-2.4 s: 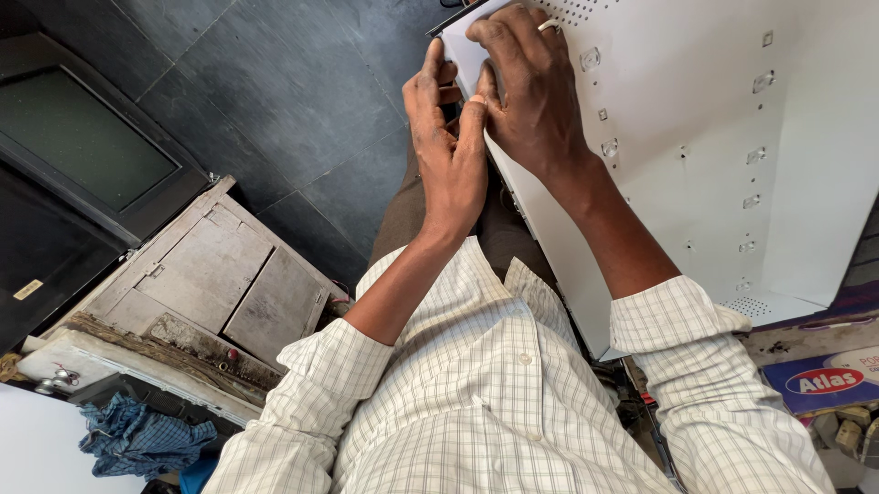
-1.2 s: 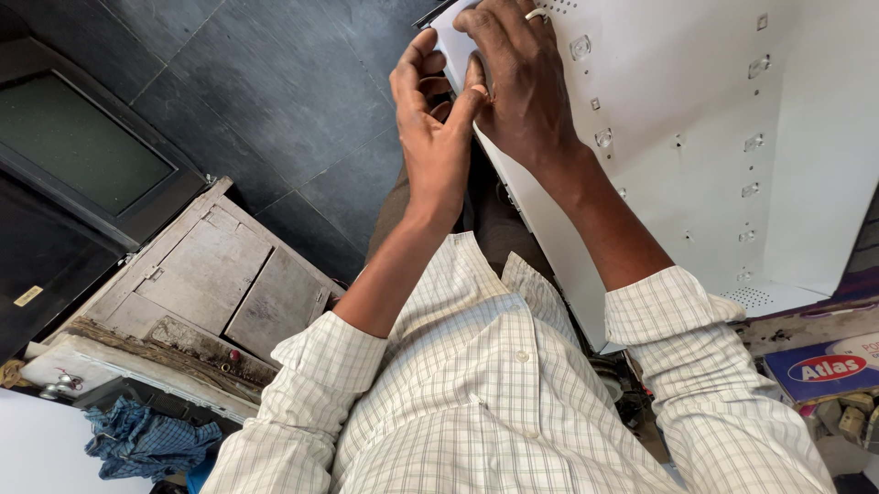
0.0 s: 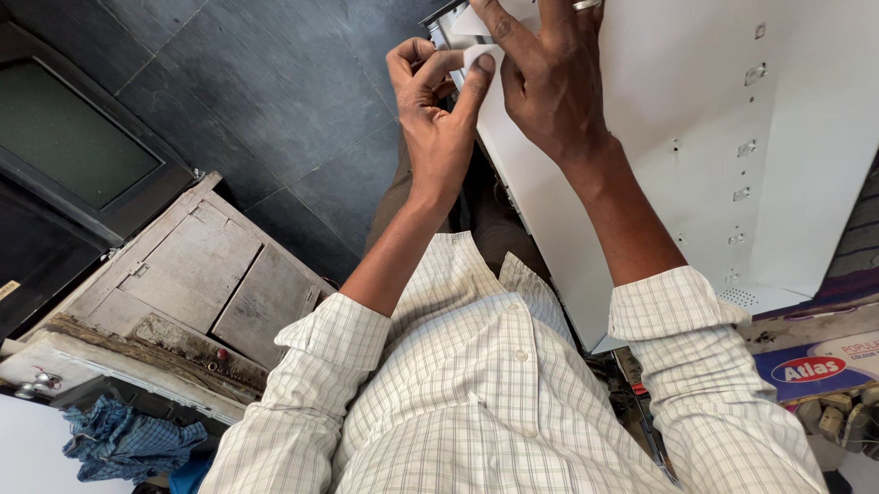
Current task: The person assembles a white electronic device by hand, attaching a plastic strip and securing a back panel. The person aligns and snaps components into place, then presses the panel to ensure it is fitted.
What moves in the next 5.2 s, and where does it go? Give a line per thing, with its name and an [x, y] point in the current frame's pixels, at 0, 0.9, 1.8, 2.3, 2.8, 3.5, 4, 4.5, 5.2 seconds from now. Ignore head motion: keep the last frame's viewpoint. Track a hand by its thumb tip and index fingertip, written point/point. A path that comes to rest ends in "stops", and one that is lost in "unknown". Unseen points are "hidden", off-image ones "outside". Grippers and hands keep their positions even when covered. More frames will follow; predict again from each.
left hand: [489, 66]/[477, 72] [476, 58]/[471, 70] [492, 73]/[473, 46] [457, 40]/[469, 63] [456, 34]/[464, 55] [483, 31]/[485, 37] [475, 22]/[477, 47] [456, 25]/[472, 53] [436, 24]/[448, 46]
right hand: [527, 52]/outside [543, 25]/[527, 39] unknown

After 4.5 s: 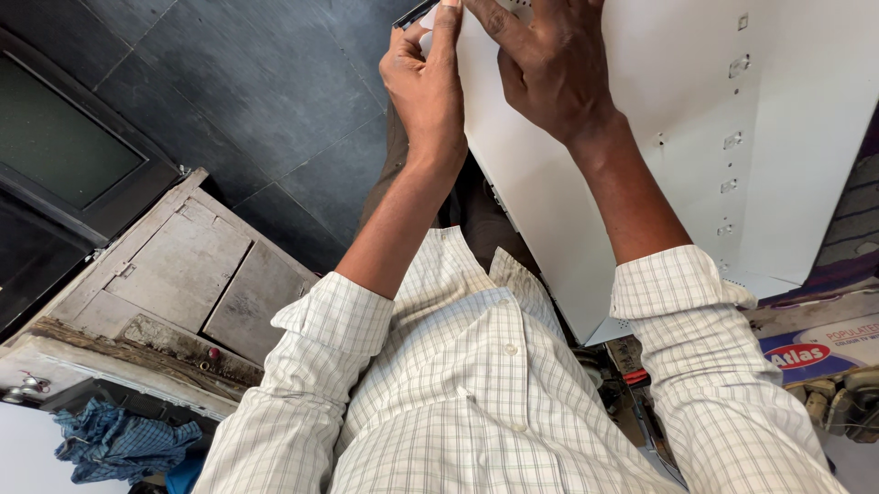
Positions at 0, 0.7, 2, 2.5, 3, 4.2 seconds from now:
white perforated TV reflector sheet: [662, 140] [660, 132] [666, 130] [672, 127] [673, 121] [672, 132]
left hand: [448, 8]/[465, 37] [426, 7]/[440, 30] [440, 19]/[441, 36] [437, 19]/[440, 49] [448, 31]/[438, 64] [455, 8]/outside
right hand: [532, 34]/outside [535, 30]/outside [508, 31]/outside [504, 30]/outside [476, 3]/outside [578, 10]/outside

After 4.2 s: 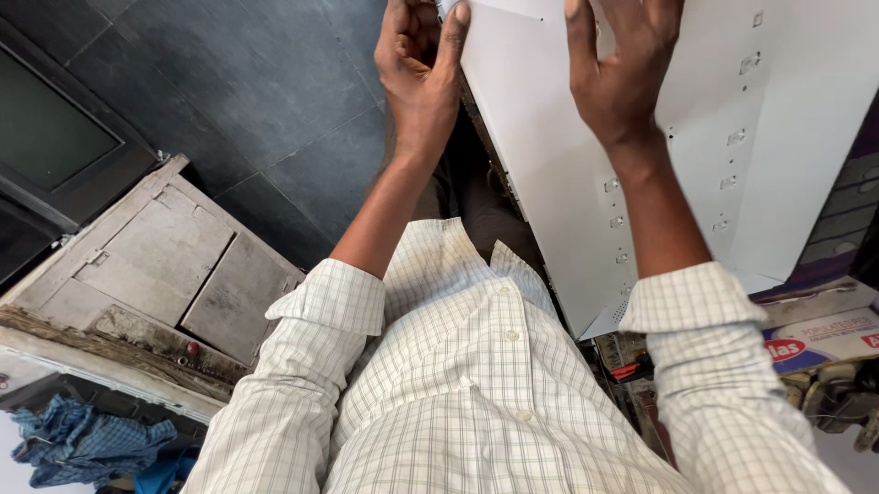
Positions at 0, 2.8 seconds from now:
white perforated TV reflector sheet: [672, 134] outside
left hand: [465, 10]/outside outside
right hand: [583, 16]/outside outside

